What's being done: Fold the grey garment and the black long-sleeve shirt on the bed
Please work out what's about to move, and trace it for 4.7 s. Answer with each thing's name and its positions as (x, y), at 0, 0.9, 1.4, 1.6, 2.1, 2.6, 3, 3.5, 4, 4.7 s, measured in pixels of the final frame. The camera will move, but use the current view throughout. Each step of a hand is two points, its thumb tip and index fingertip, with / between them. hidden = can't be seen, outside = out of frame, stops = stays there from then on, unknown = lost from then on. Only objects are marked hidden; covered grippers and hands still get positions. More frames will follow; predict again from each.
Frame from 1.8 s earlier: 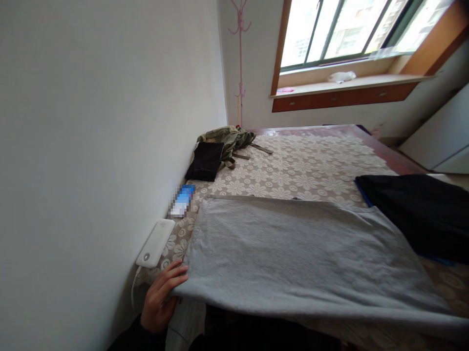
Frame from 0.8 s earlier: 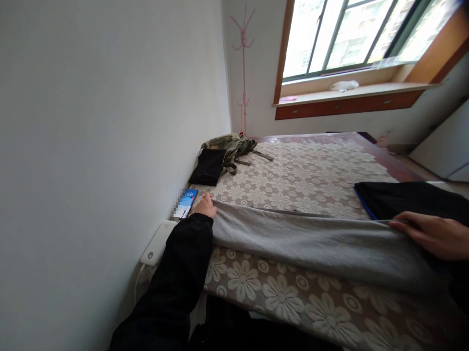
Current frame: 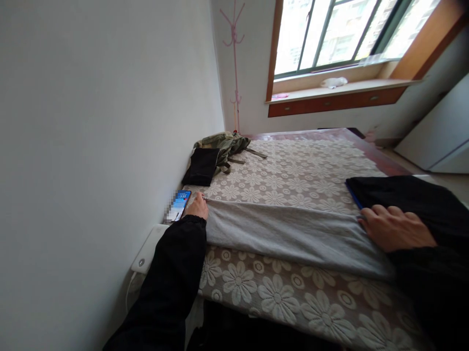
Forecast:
grey garment: (289, 236) (284, 232) (283, 233) (285, 232) (285, 232) (284, 232) (281, 233) (284, 233) (279, 233) (264, 230)
left hand: (204, 201)/(204, 197) (204, 203)/(208, 198) (260, 223)/(262, 207) (266, 227)/(264, 209) (266, 227)/(262, 209) (263, 231)/(258, 209) (237, 223)/(232, 204) (215, 217)/(208, 204) (206, 217)/(194, 210) (195, 208)/(188, 205)
right hand: (360, 216)/(365, 218) (329, 235)/(326, 216) (282, 226)/(277, 208) (269, 227)/(263, 209) (268, 229)/(262, 209) (271, 229)/(266, 210) (309, 231)/(306, 209) (325, 234)/(322, 213) (323, 231)/(321, 213) (352, 215)/(323, 218)

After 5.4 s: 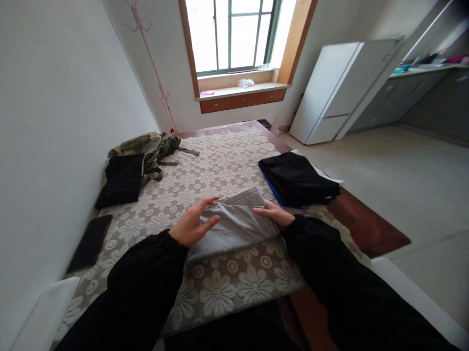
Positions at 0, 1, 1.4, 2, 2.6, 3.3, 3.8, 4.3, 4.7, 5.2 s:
grey garment: (233, 222) (230, 222) (223, 224) (227, 225) (227, 224) (232, 253) (226, 230) (220, 232) stops
left hand: (219, 219)/(221, 199) (213, 245)/(215, 218) (215, 250)/(215, 217) (194, 221)/(186, 218) (201, 226)/(196, 215) (188, 267)/(202, 262) (197, 225)/(186, 205) (191, 221)/(193, 212) stops
right hand: (254, 206)/(245, 202) (257, 212)/(258, 185) (238, 221)/(227, 203) (261, 216)/(266, 199) (262, 217)/(266, 206) unknown

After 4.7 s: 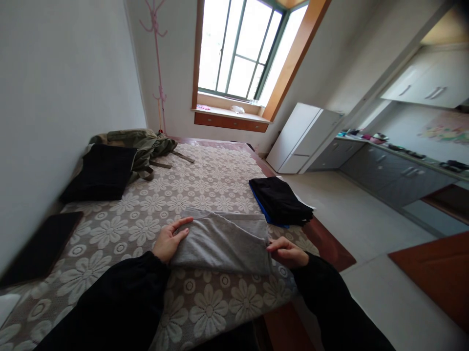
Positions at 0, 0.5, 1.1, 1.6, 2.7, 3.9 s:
grey garment: (222, 243) (221, 242) (222, 243) (222, 244) (289, 172) (287, 192)
left hand: (192, 228)/(194, 220) (192, 228)/(193, 219) (191, 229)/(193, 219) (183, 240)/(193, 219) (197, 226)/(196, 220) (198, 227)/(196, 225)
right hand: (277, 253)/(262, 245) (260, 245)/(250, 232) (270, 256)/(256, 247) (262, 254)/(253, 256) (303, 184)/(304, 177) unknown

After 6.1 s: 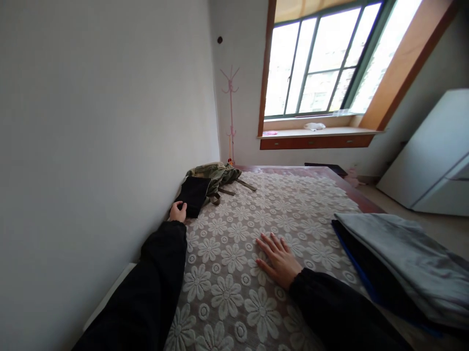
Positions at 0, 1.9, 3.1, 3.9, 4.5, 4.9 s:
black shirt with patterned panel: (192, 196) outside (249, 301) stops
left hand: (184, 204)/(184, 203) (153, 191)/(155, 190) (165, 322)/(151, 332) (171, 302)/(166, 289) (172, 240)/(174, 240) (168, 251)/(166, 235)
right hand: (257, 261)/(255, 242) outside outside (333, 328)/(332, 309) (354, 299)/(375, 268) (377, 303)/(362, 277)

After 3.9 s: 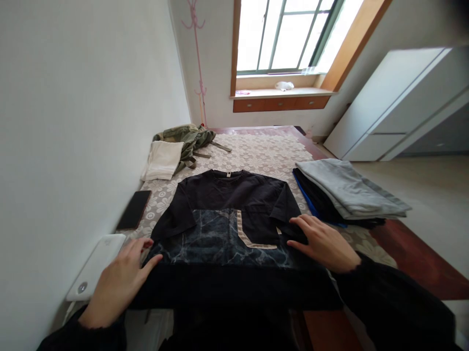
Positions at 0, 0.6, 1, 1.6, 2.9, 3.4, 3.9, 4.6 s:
left hand: (159, 255)/(152, 247) (149, 206)/(152, 206) (147, 216)/(141, 203) (143, 205)/(133, 188) (180, 183)/(178, 184) (175, 182)/(174, 182) (190, 175)/(187, 179) (201, 170)/(198, 171)
right hand: (289, 238)/(290, 227) (305, 217)/(321, 194) (318, 216)/(311, 203) (327, 212)/(329, 186) (279, 190)/(281, 187) (281, 184)/(282, 182) (262, 178)/(270, 182) (252, 172)/(256, 173)

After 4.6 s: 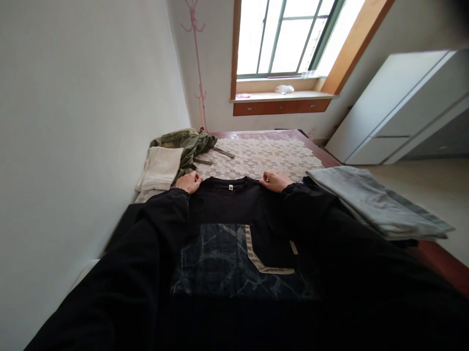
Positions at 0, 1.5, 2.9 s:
black shirt with patterned panel: (233, 253) (232, 253) (242, 259)
left hand: (203, 180)/(199, 181) (195, 207)/(200, 195) (194, 231)/(196, 216)
right hand: (259, 182)/(263, 182) (268, 211)/(261, 198) (306, 235)/(288, 219)

